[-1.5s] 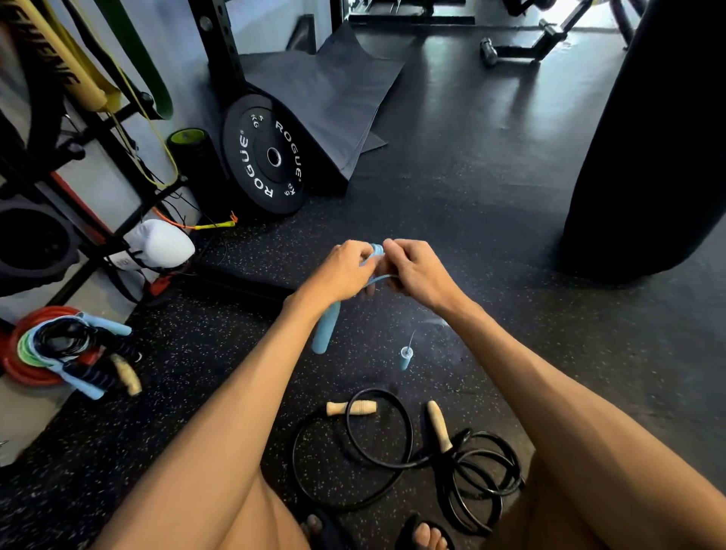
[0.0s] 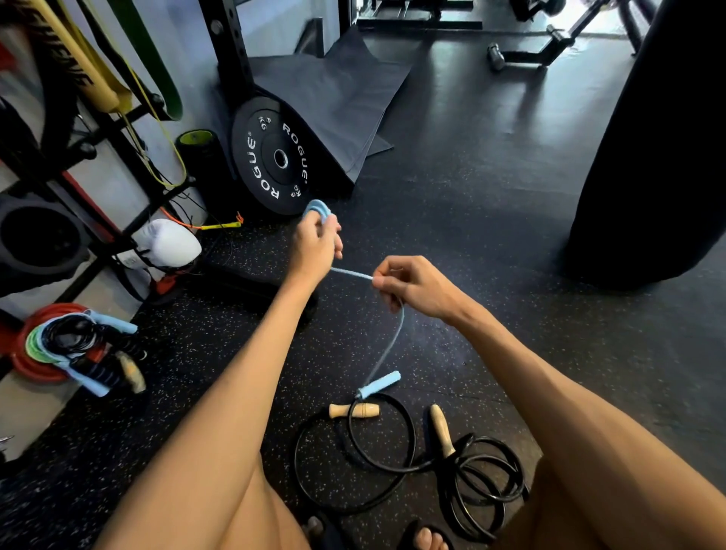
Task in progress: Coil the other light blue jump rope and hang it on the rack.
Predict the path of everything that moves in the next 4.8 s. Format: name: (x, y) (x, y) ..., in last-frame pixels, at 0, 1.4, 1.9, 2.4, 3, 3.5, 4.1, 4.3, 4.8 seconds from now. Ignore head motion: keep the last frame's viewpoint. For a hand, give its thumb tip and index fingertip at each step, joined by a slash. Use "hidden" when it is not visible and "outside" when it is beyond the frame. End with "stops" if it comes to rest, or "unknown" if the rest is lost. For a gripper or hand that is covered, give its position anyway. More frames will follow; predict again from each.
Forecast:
light blue jump rope: (320, 213) (308, 208) (372, 288) (360, 237) (369, 225) (381, 244) (326, 284) (276, 297) (163, 336)
left hand: (327, 219)/(334, 232) (319, 205)/(329, 225) (375, 252)/(373, 286) (323, 196)/(347, 226) (384, 233)/(373, 249) (399, 274)/(392, 279) (310, 273)/(302, 267) (257, 287)/(260, 292) (142, 331)/(150, 334)
right hand: (376, 280)/(380, 288) (376, 310)/(383, 313) (388, 252)/(393, 266) (387, 266)/(397, 281) (400, 229)/(372, 266) (400, 239)/(395, 267) (327, 262)/(328, 282) (273, 272)/(276, 292) (162, 313)/(172, 313)

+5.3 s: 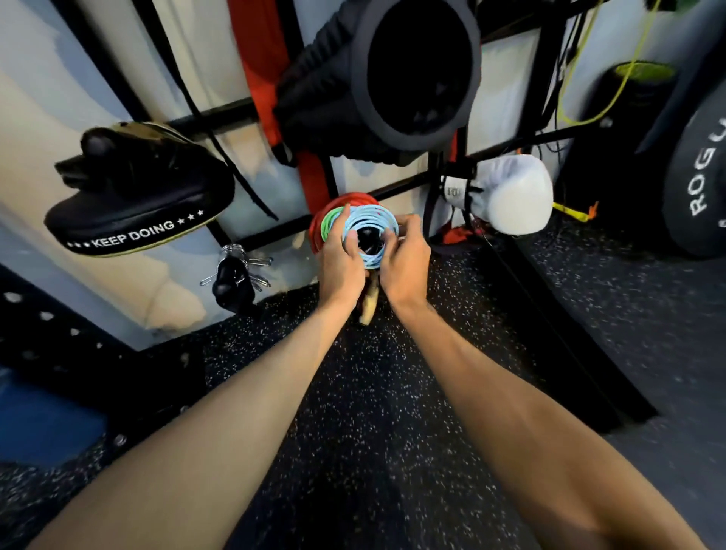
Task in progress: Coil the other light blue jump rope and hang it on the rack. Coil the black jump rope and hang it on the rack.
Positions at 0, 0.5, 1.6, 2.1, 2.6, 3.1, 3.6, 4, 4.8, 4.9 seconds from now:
light blue jump rope: (371, 235) (359, 243) (356, 237) stops
left hand: (347, 233)/(344, 208) (333, 226)/(345, 194) (513, 545)/outside outside outside outside unknown
right hand: (391, 228)/(390, 224) (382, 245)/(377, 244) outside outside outside outside unknown

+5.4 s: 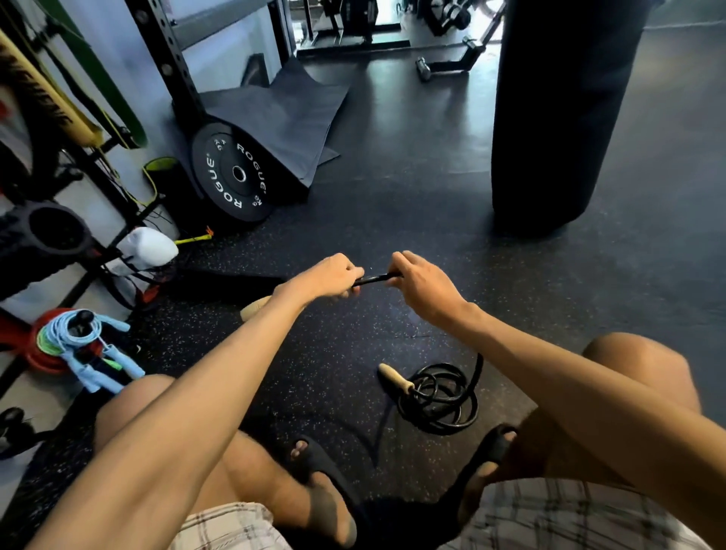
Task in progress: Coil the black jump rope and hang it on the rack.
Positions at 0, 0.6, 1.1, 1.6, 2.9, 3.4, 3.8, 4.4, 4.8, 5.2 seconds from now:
black jump rope with wooden handles: (369, 279) (361, 256) (312, 232) (294, 196) (317, 263) (329, 239) (289, 198) (245, 194) (274, 245) (311, 265)
left hand: (362, 267)/(356, 294) (337, 212)/(356, 243) (294, 203)/(312, 209) (308, 206)/(307, 220) (327, 246)/(331, 277) (312, 197)/(331, 235) (257, 169)/(292, 184) (280, 212)/(267, 217) (305, 262)/(283, 277) (317, 233)/(329, 273)
right hand: (388, 277)/(396, 274) (390, 239)/(382, 273) (360, 310)/(368, 310) (351, 308)/(365, 303) (355, 237)/(363, 257) (367, 216)/(371, 235) (341, 271)/(343, 298) (340, 307)/(355, 301) (363, 270)/(370, 267) (376, 215)/(376, 230)

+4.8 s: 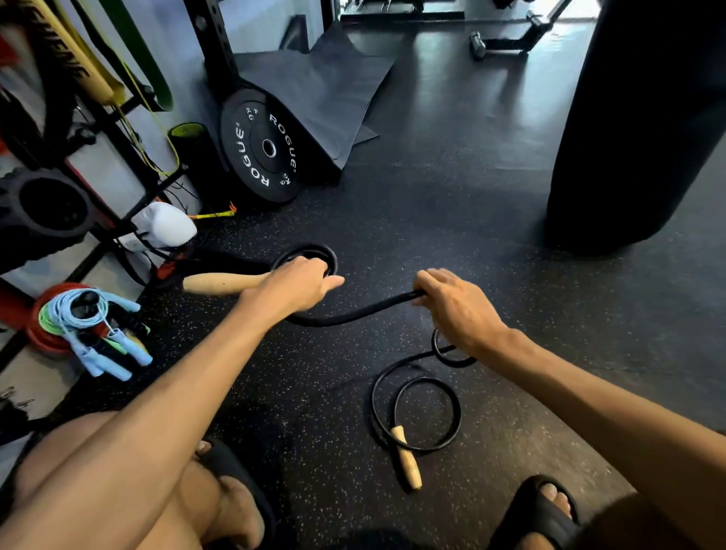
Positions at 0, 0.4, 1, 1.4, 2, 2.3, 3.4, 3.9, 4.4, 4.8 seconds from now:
black jump rope with wooden handles: (309, 261) (356, 299) (373, 255) (358, 230) (316, 203) (269, 171) (307, 253) (340, 292) (369, 273) (295, 201)
left hand: (340, 276)/(312, 291) (364, 249)/(372, 299) (338, 185)/(380, 238) (319, 176)/(357, 207) (285, 162)/(306, 182) (296, 175)/(291, 185) (336, 262)/(315, 275) (350, 248)/(355, 287) (355, 204)/(371, 251) (259, 163)/(285, 191)
right hand: (412, 296)/(421, 293) (442, 232)/(437, 249) (413, 232)/(402, 263) (393, 252)/(378, 302) (367, 332)/(378, 345) (367, 326)/(380, 341) (411, 275)/(416, 280) (434, 237)/(418, 266) (416, 248)/(407, 271) (374, 323)/(376, 358)

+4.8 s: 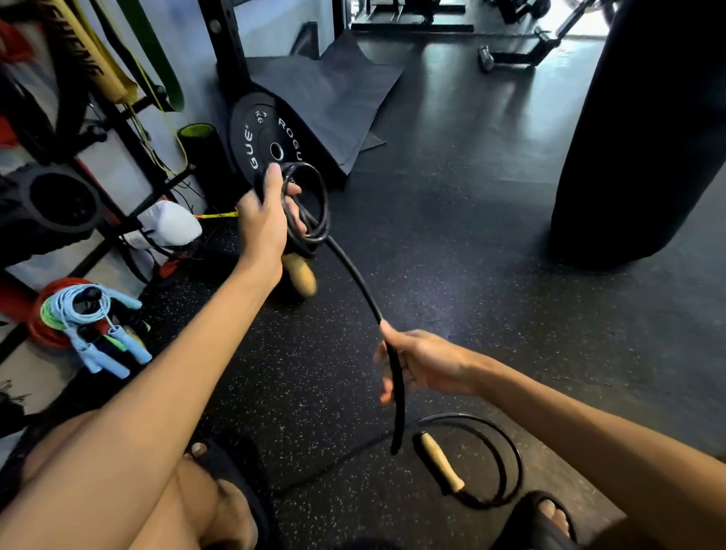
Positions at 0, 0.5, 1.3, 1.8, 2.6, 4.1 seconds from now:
black jump rope with wooden handles: (305, 206) (232, 179) (334, 289) (373, 295) (282, 198) (386, 318)
left hand: (271, 168)/(295, 196) (256, 169)/(239, 185) (354, 236)/(346, 283) (366, 229)/(381, 280) (311, 194)/(307, 203) (391, 259)/(405, 317)
right hand: (378, 331)/(378, 366) (382, 366)/(401, 352) (438, 249)/(427, 276) (431, 250)/(418, 286) (373, 337)/(384, 346) (466, 245)/(448, 278)

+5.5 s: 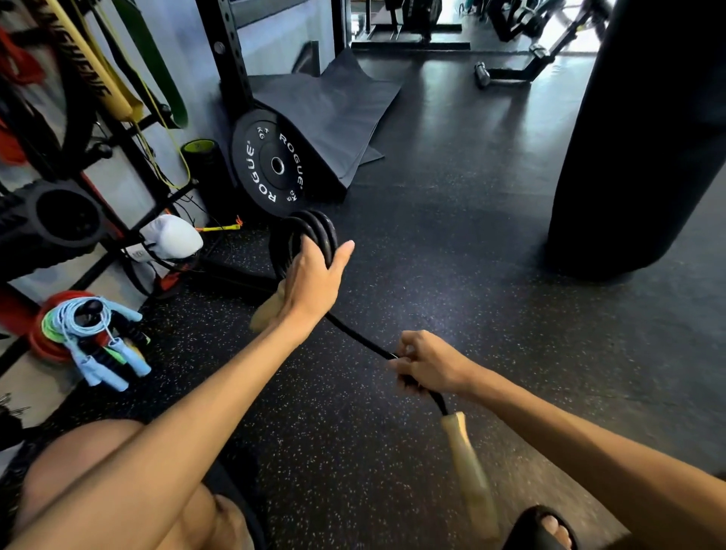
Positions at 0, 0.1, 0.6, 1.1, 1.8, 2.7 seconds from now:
black jump rope with wooden handles: (309, 238) (315, 243) (349, 346) (296, 341) (197, 306) (103, 305)
left hand: (350, 242)/(322, 242) (362, 256)/(330, 250) (370, 292)/(368, 327) (286, 282)/(309, 323) (190, 278)/(203, 286) (68, 292)/(60, 289)
right hand: (389, 360)/(400, 362) (392, 353)/(401, 365) (385, 287)/(397, 316) (292, 242)/(299, 246) (204, 290)/(205, 284) (93, 283)/(97, 286)

